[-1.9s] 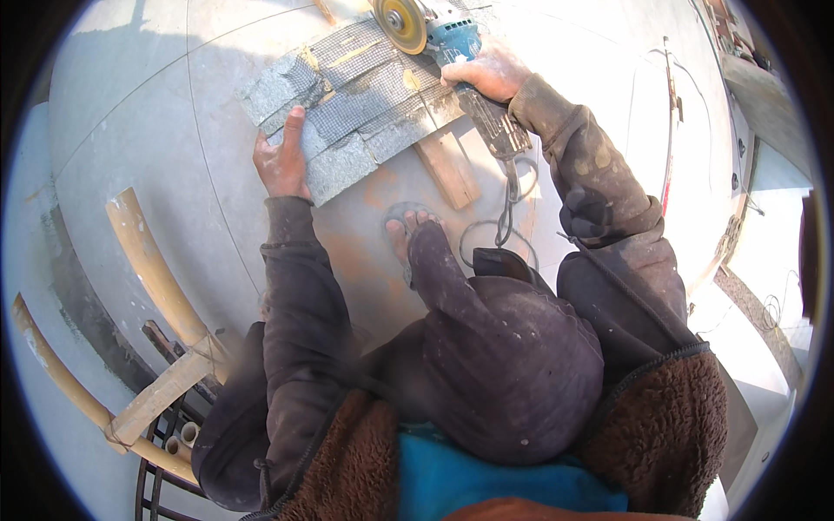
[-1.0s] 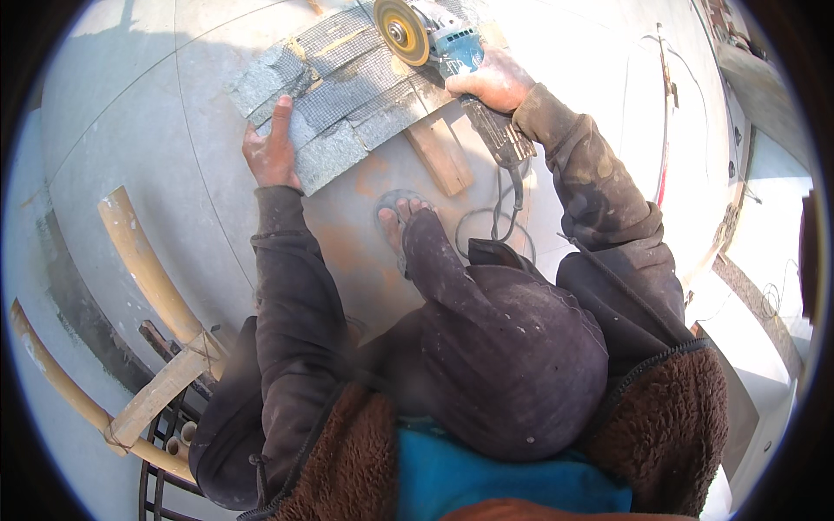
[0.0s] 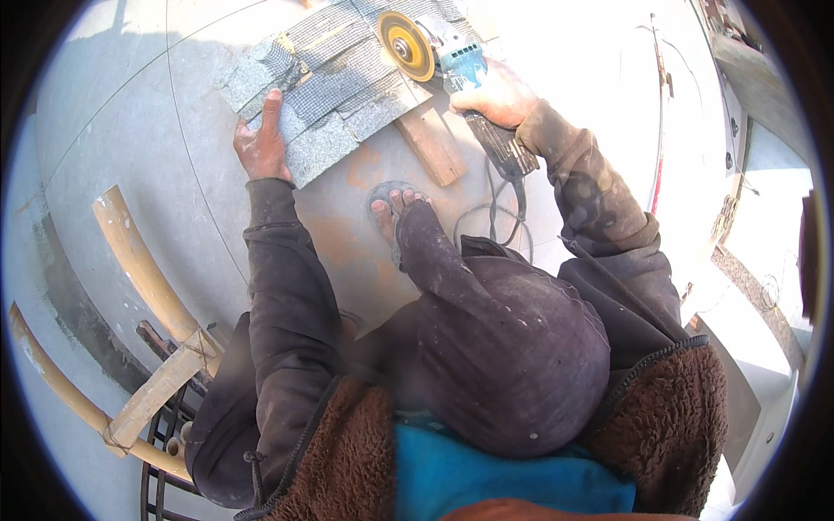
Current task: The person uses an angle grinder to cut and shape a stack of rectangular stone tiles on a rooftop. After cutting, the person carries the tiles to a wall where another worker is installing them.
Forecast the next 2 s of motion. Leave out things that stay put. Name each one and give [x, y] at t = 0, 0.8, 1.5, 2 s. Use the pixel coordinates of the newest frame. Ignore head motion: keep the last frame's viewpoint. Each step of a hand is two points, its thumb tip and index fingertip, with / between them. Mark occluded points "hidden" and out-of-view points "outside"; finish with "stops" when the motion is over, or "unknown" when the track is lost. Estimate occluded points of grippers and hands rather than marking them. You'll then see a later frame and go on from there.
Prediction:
blue angle grinder with yellow disc: [468, 82] [491, 109] [528, 106] [519, 96]
shorter grey stone tile panel: [321, 94] [319, 92] [322, 93] [302, 121]
left hand: [276, 93]/[263, 96] [277, 92]/[260, 96] [272, 97]/[262, 101] [254, 132]/[279, 112]
right hand: [454, 105]/[455, 83] [476, 129]/[480, 105] [523, 122]/[511, 112] [504, 118]/[511, 84]

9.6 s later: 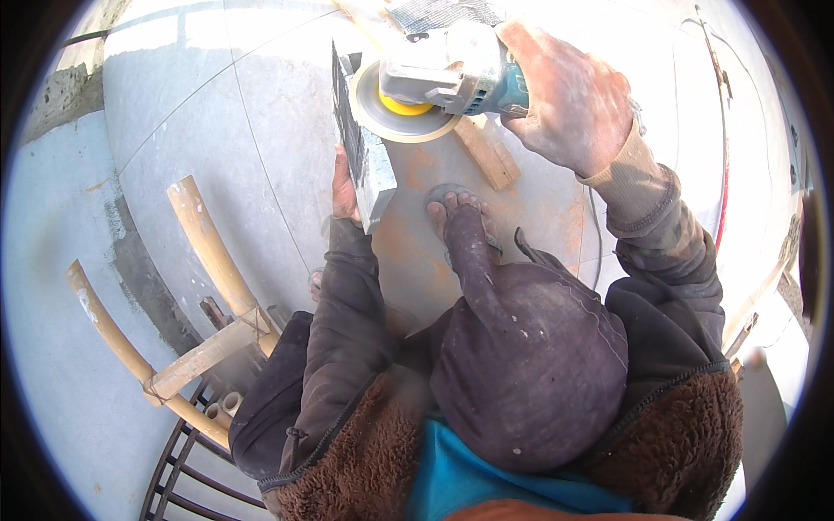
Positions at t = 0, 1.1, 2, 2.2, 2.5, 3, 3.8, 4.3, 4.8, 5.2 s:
blue angle grinder with yellow disc: [493, 81] [494, 83] [494, 76] [496, 74] [498, 72] [498, 73] [501, 72] [620, 83] [619, 95] [619, 98]
shorter grey stone tile panel: [361, 139] [359, 139] [362, 137] [363, 137] [360, 137] [355, 135] [351, 135] [282, 140] [257, 159] [255, 142]
left hand: [339, 149]/[359, 138] [337, 150]/[357, 137] [330, 144]/[358, 137] [331, 143]/[358, 137] [331, 143]/[357, 137] [327, 146]/[354, 138] [328, 149]/[350, 137] [322, 151]/[340, 129] [315, 149]/[329, 125] [272, 168]/[286, 138]
right hand: [508, 96]/[503, 34] [507, 93]/[506, 43] [520, 95]/[507, 34] [506, 91]/[506, 38] [514, 89]/[510, 35] [524, 93]/[510, 24] [530, 97]/[519, 35] [594, 95]/[607, 62] [604, 106]/[605, 81] [608, 111]/[605, 82]

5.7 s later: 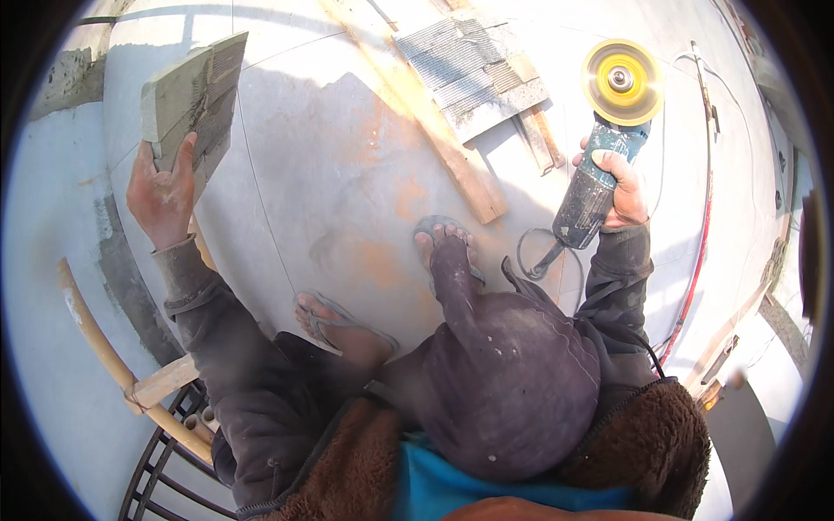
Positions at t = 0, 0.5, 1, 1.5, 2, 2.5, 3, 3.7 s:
blue angle grinder with yellow disc: [611, 146] [617, 152] [618, 147] [615, 150] [612, 155] [607, 166] [628, 175] [623, 179]
shorter grey stone tile panel: [193, 111] [236, 94] [243, 107] [255, 124] [273, 113] [269, 91] stops
longer grey stone tile panel: [472, 74] [472, 74] [472, 74] [472, 74] [472, 74] [470, 78] [474, 75] [393, 97]
left hand: [186, 139]/[159, 131] [219, 132]/[215, 114] [242, 144]/[244, 125] [290, 166]/[284, 134] [289, 173]/[286, 144] [447, 42]/[411, 31] [469, 60]/[445, 31] [348, 97]/[373, 94]
right hand: [598, 157]/[589, 136] [605, 162]/[593, 147] [604, 160]/[592, 144] [601, 164]/[593, 142] [604, 163]/[592, 147] [602, 173]/[587, 163] [619, 181]/[607, 166] [618, 179]/[605, 169]

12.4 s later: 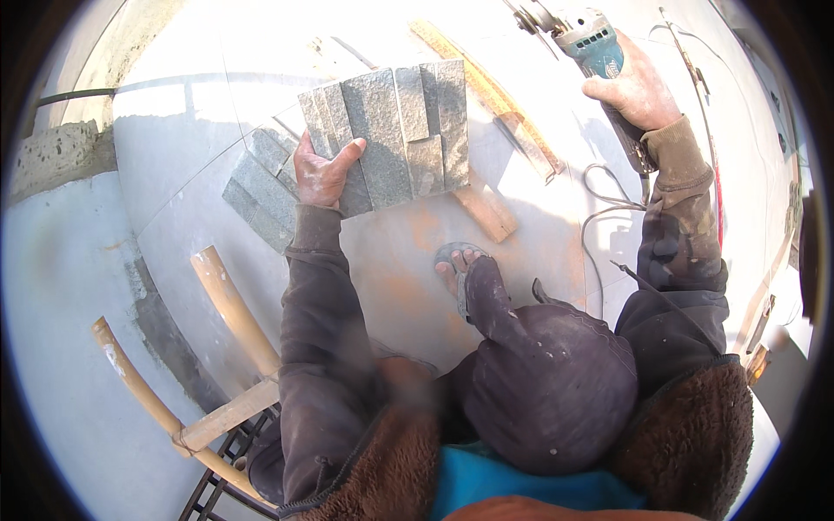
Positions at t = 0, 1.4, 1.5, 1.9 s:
blue angle grinder with yellow disc: hidden [546, 143] [530, 139] [497, 131]
longer grey stone tile panel: [387, 135] [407, 172] stops
left hand: [363, 138]/[336, 115] [390, 144]/[352, 124] [388, 143]/[351, 123] [392, 136]/[358, 125]

